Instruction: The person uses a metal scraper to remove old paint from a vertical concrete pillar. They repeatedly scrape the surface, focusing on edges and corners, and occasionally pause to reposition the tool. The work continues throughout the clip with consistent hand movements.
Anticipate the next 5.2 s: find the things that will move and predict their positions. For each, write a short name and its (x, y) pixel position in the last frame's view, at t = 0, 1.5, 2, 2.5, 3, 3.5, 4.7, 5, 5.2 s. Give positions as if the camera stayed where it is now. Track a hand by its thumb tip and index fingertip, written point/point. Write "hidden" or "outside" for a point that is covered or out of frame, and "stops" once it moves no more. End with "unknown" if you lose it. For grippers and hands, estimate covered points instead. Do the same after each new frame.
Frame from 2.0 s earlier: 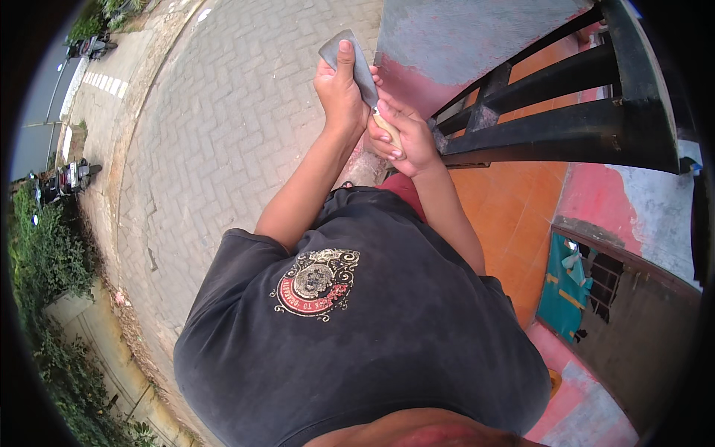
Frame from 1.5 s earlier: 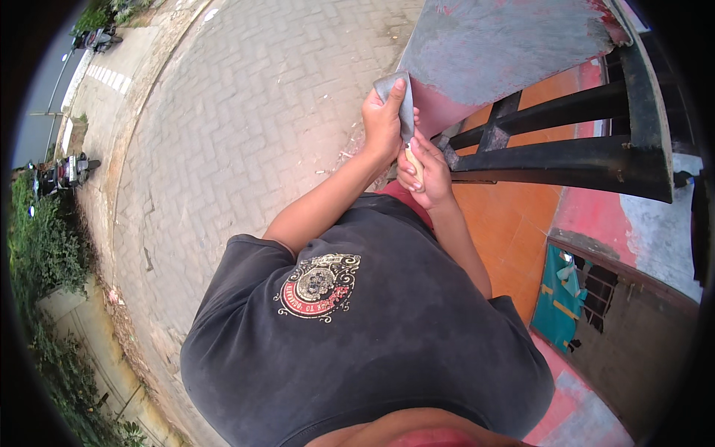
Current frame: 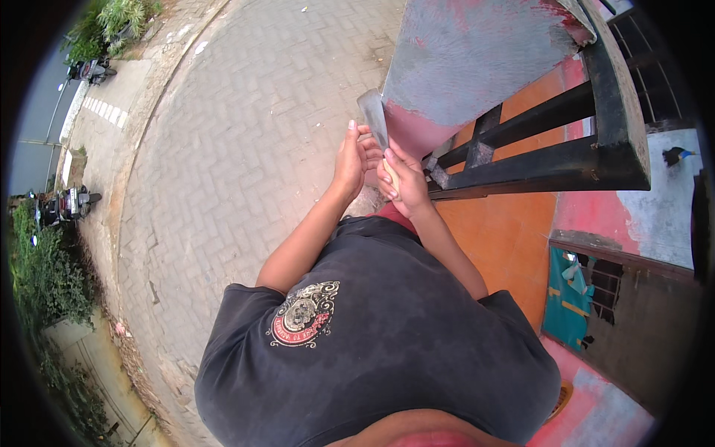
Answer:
metal scraper with wooden handle: (380, 134) (378, 143) (385, 151) (387, 151) (352, 108) (381, 150) (374, 144) (374, 148) (374, 137)
left hand: (352, 123)/(379, 130) (381, 115)/(380, 116) (390, 127)/(390, 125) (392, 130)/(392, 128) (352, 80)/(358, 85) (388, 128)/(389, 126) (381, 123)/(383, 122) (382, 127)/(384, 126) (386, 113)/(387, 112)
right hand: (390, 152)/(378, 135) (385, 159)/(373, 138) (400, 163)/(385, 154) (396, 165)/(383, 157) (371, 129)/(355, 116) (393, 163)/(379, 153) (384, 157)/(372, 160) (383, 162)/(374, 160) (384, 150)/(376, 147)

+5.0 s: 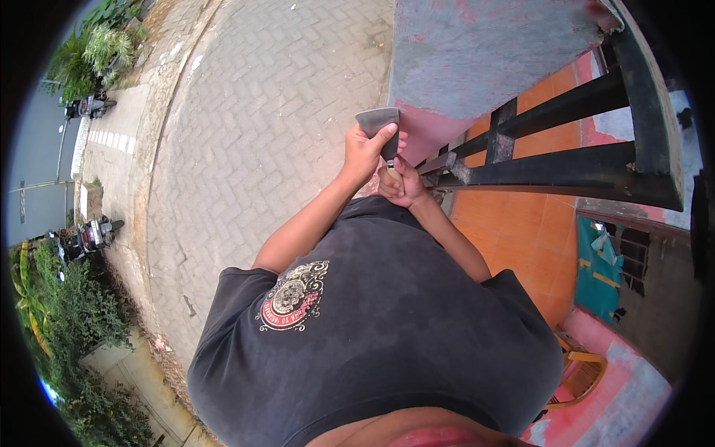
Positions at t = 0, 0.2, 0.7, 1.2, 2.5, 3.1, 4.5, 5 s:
metal scraper with wooden handle: (388, 146) (386, 137) (390, 142) (386, 147) (388, 143) (392, 143) (510, 188) (520, 126)
left hand: (393, 125)/(395, 122) (394, 112)/(396, 109) (396, 118)/(398, 115) (392, 125)/(392, 120) (394, 118)/(394, 116) (396, 118)/(396, 118) (468, 206)/(457, 205) (562, 223)/(566, 169)
right hand: (399, 159)/(390, 159) (399, 148)/(390, 146) (400, 152)/(392, 158) (397, 158)/(395, 182) (400, 153)/(388, 153) (403, 153)/(393, 150) (518, 205)/(513, 193) (533, 150)/(527, 135)

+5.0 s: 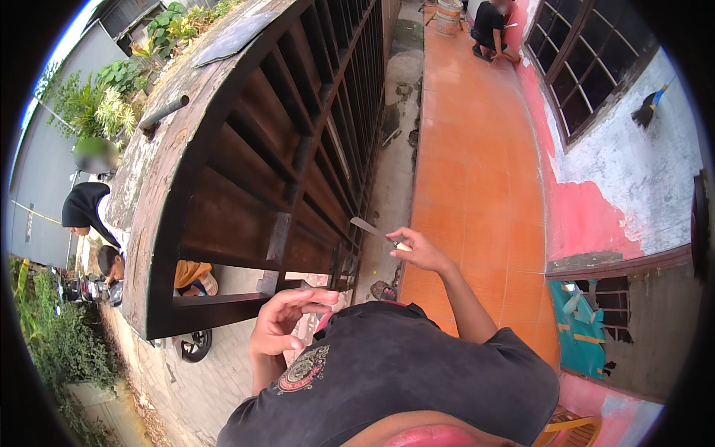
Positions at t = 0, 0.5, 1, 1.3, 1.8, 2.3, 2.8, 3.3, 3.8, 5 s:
metal scraper with wooden handle: (378, 232) (381, 204) (386, 250) (335, 331) (247, 282) (245, 262) (250, 270) (238, 279) (245, 291) (260, 286)
left hand: (302, 343)/(311, 295) (220, 391)/(253, 340) (181, 344)/(238, 339) (205, 318)/(234, 295) (227, 280)/(246, 264) (234, 251)/(240, 245) (238, 257)/(246, 253) (231, 283)/(235, 275) (235, 295)/(221, 280) (262, 278)/(246, 271)
right hand: (393, 254)/(390, 239) (399, 234)/(381, 210) (399, 279)/(370, 256) (343, 353)/(318, 338) (258, 294)/(254, 290) (257, 270)/(250, 270) (260, 277)/(254, 276) (243, 295)/(245, 294) (248, 316)/(249, 294) (270, 311)/(267, 284)

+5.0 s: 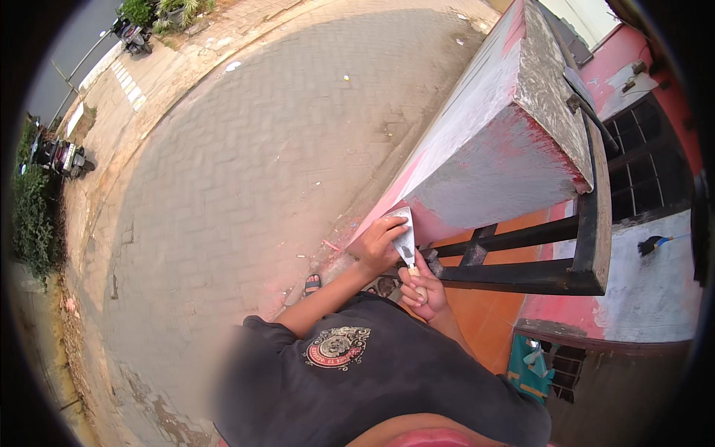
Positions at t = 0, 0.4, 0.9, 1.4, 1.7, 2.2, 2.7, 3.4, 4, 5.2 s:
metal scraper with wooden handle: (407, 247) (408, 245) (405, 238) (399, 233) (395, 215) (396, 237) (389, 228) (388, 229) (389, 234) (400, 231)
left hand: (406, 239)/(403, 226) (398, 235)/(411, 230) (400, 230)/(409, 227) (394, 226)/(404, 225) (391, 206)/(399, 208) (378, 231)/(384, 217) (401, 204)/(402, 209) (397, 206)/(399, 210) (375, 215)/(381, 228) (339, 220)/(347, 229)
right hand: (414, 277)/(407, 247) (410, 276)/(415, 249) (404, 270)/(405, 236) (396, 265)/(395, 230) (394, 249)/(394, 210) (394, 269)/(398, 235) (387, 261)/(390, 229) (388, 259)/(388, 231) (386, 259)/(386, 239) (393, 249)/(395, 236)

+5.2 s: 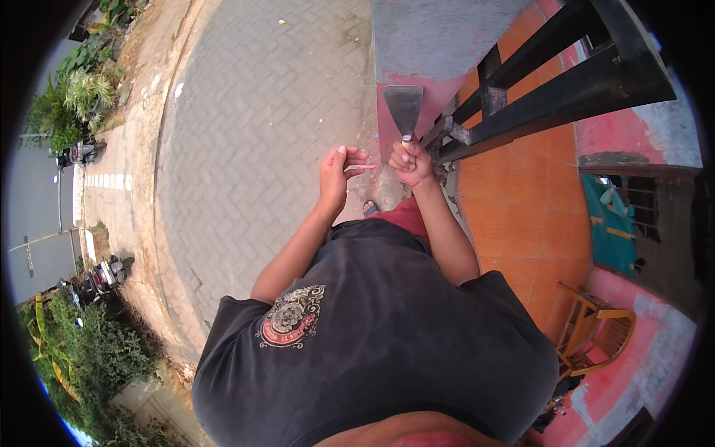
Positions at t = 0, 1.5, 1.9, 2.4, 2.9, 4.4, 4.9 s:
metal scraper with wooden handle: (406, 123) (428, 189) (527, 159) (539, 134) (567, 117) (401, 121) (385, 115)
left hand: (341, 148)/(356, 151) (383, 105)/(381, 86) (521, 129)/(460, 62) (511, 106)/(448, 70) (517, 113)/(451, 74) (389, 110)/(392, 115) (376, 102)/(380, 101)
right hand: (411, 145)/(405, 131) (442, 204)/(434, 194) (528, 168)/(523, 161) (548, 148)/(537, 135) (587, 137)/(568, 117) (408, 137)/(402, 128) (392, 131)/(387, 123)

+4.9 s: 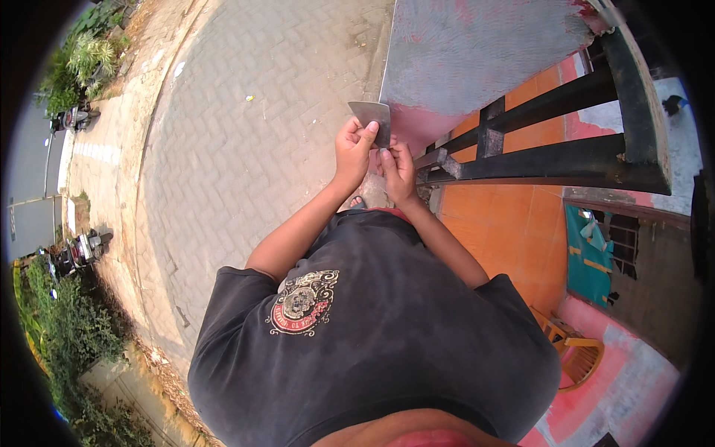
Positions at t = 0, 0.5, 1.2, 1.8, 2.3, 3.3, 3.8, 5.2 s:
left hand: (375, 123)/(378, 122) (388, 119)/(394, 122) stops
right hand: (385, 152)/(382, 143) (396, 158)/(381, 157) (386, 155)/(376, 159) (386, 154)/(378, 155) (385, 155)/(378, 160) stops

